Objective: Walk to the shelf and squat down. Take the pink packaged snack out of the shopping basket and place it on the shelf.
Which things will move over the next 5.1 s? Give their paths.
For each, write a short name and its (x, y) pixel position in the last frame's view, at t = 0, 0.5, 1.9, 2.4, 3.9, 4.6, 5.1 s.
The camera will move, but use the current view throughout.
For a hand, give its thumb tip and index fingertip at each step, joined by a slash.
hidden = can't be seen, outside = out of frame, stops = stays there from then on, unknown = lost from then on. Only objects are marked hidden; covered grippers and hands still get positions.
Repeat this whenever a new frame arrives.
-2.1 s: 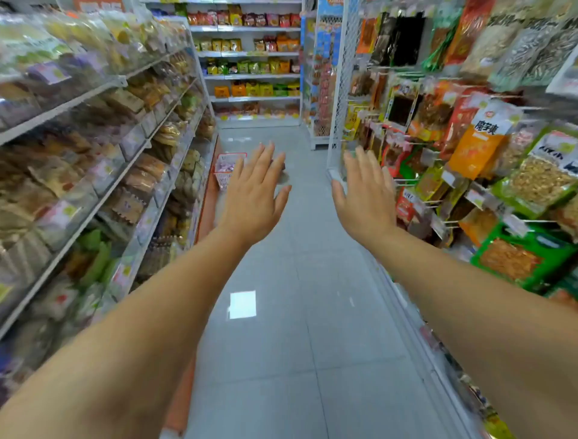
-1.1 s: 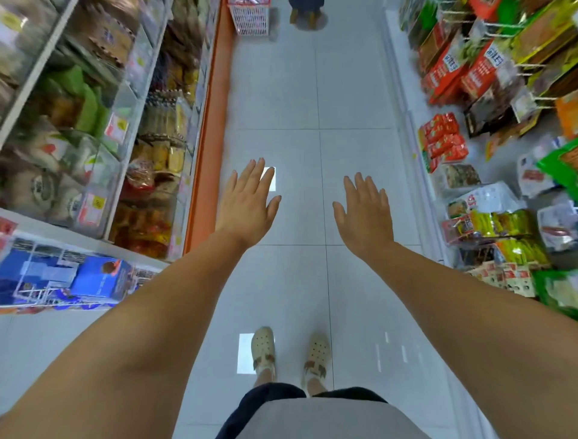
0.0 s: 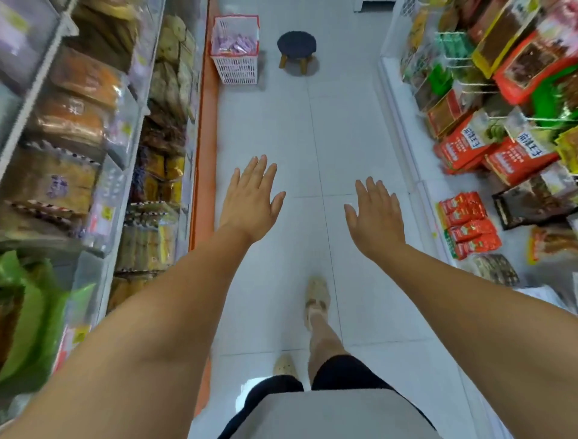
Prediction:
left hand: (279, 184)/(269, 157) (281, 46)/(272, 29) outside outside outside (231, 50)/(225, 46) (229, 28)/(223, 30)
right hand: (351, 197)/(362, 174) (330, 51)/(338, 38) outside outside outside (232, 40)/(226, 43) (235, 28)/(231, 29)

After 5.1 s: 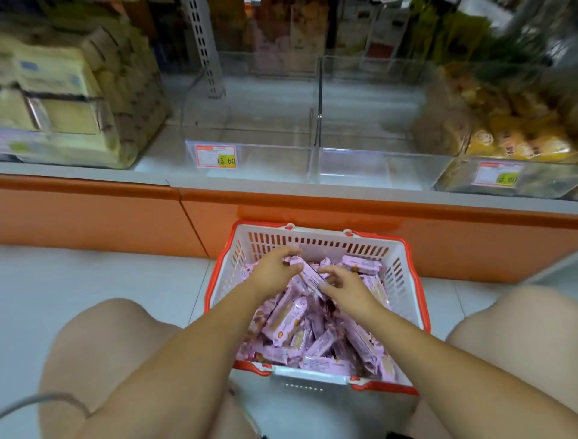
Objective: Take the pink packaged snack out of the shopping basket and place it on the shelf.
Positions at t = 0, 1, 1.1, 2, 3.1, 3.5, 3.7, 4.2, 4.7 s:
pink wrapped snack bar: (309, 275) (325, 237) (336, 233) (342, 123) (328, 163) stops
pink wrapped snack bar: hidden (312, 272) (312, 272) (312, 272) (312, 272) (312, 272) (312, 272) (312, 263) (325, 259)
left hand: (301, 261)/(301, 247) (318, 237)/(316, 223) (323, 247)/(319, 234) (325, 143)/(319, 94) (321, 148)/(320, 121) (306, 267)/(307, 252) (303, 286)/(300, 271) (299, 266)/(292, 251) (319, 250)/(309, 243)
right hand: (319, 283)/(316, 271) (342, 241)/(342, 237) (351, 227)/(350, 225) (340, 117)/(342, 114) (364, 95)/(361, 92) (334, 255)/(332, 253) (326, 274)/(320, 261) (332, 261)/(321, 255) (338, 262)/(331, 261)

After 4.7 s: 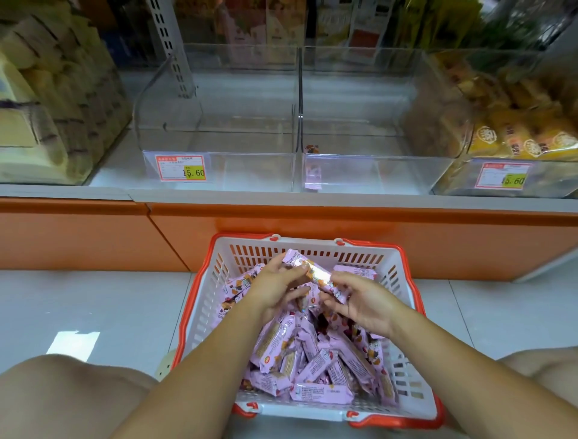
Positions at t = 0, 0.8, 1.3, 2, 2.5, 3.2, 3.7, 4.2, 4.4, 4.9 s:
pink wrapped snack bar: (314, 274) (328, 263) (335, 235) (341, 164) (329, 167) stops
pink wrapped snack bar: hidden hidden hidden (303, 294) (303, 294) (303, 294) (303, 294) (310, 286) (313, 275) (327, 274)
left hand: (307, 267)/(296, 256) (312, 281)/(310, 267) (332, 262)/(323, 252) (305, 133)/(300, 82) (307, 135)/(302, 87) (291, 297)/(287, 273) (289, 308)/(283, 288) (312, 270)/(309, 279) (314, 273)/(315, 276) (313, 296)/(315, 287)
right hand: (329, 279)/(321, 279) (344, 254)/(340, 250) (335, 240)/(343, 212) (340, 156)/(342, 153) (331, 164)/(334, 165) (324, 303)/(321, 283) (319, 305)/(314, 294) (321, 312)/(313, 305) (323, 296)/(331, 274) (344, 271)/(351, 251)

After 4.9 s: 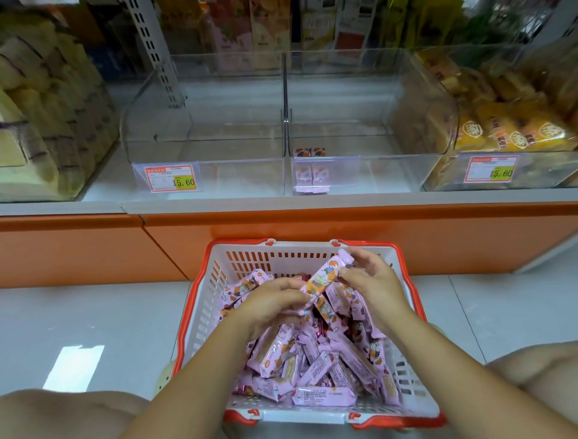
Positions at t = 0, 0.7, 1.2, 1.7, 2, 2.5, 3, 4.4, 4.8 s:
pink wrapped snack bar: (324, 276) (329, 234) (355, 148) (341, 174) (337, 170) stops
left hand: (310, 299)/(312, 290) (334, 258)/(326, 239) (299, 139)/(292, 80) (300, 145)/(291, 81) (300, 146)/(294, 85) (302, 247)/(305, 220) (251, 295)/(272, 270) (298, 271)/(300, 256) (318, 288)/(317, 245)
right hand: (340, 272)/(345, 252) (335, 237)/(338, 218) (355, 142)/(353, 131) (342, 169)/(339, 165) (340, 165)/(339, 155) (336, 239)/(329, 231) (330, 299)/(326, 282) (337, 253)/(335, 249) (324, 261)/(326, 237)

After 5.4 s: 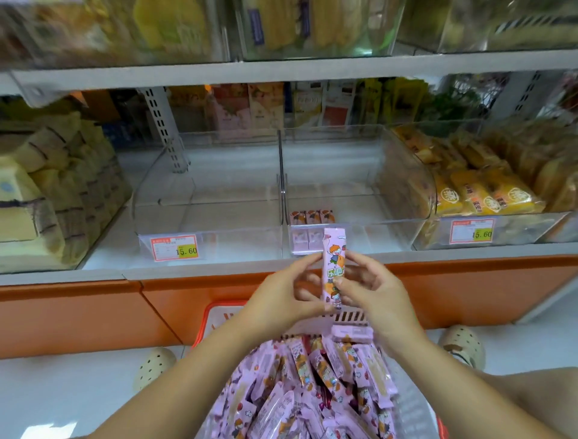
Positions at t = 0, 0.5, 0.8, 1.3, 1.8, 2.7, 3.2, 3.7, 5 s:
pink wrapped snack bar: (334, 268) (358, 205) (350, 231) stops
pink wrapped snack bar: hidden hidden hidden hidden hidden (320, 369) (327, 349) (331, 341) (372, 180)
left hand: (331, 307)/(328, 251) (297, 214)/(289, 161) (295, 213)/(290, 160) (296, 214)/(289, 161) (320, 330)/(327, 304) (315, 389)/(311, 350) (325, 375)/(315, 348) (324, 359)/(327, 356) (304, 203)/(297, 159)
right hand: (335, 281)/(341, 250) (356, 208)/(357, 193) (351, 228)/(348, 218) (347, 226)/(350, 215) (343, 291)/(337, 281) (332, 388)/(322, 372) (339, 331)/(338, 338) (338, 340)/(335, 327) (375, 185)/(375, 152)

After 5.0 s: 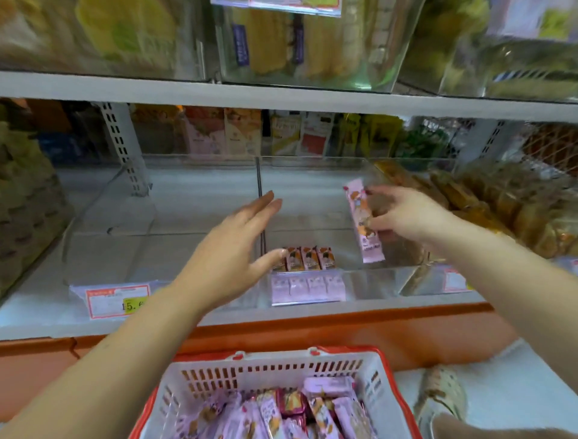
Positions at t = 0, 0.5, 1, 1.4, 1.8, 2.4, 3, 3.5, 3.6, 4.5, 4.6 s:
pink wrapped snack bar: (363, 221) (348, 270) stops
pink wrapped snack bar: hidden hidden hidden outside outside outside (332, 423) (363, 354) (386, 288) (365, 266) (365, 267)
left hand: (288, 249)/(281, 195) (283, 259)/(270, 196) (285, 262)/(271, 201) (282, 397)/(288, 349) outside outside/(300, 406) outside/(321, 426) (300, 346)/(298, 314) (278, 294)/(275, 260) (259, 280)/(247, 246) (258, 279)/(246, 245)
right hand: (365, 226)/(363, 189) (352, 269)/(346, 252) (347, 248)/(345, 219) (327, 396)/(315, 381) outside outside/(335, 407) (336, 427)/(339, 377) (369, 354)/(372, 311) (389, 294)/(395, 252) (364, 268)/(365, 262) (364, 268)/(365, 263)

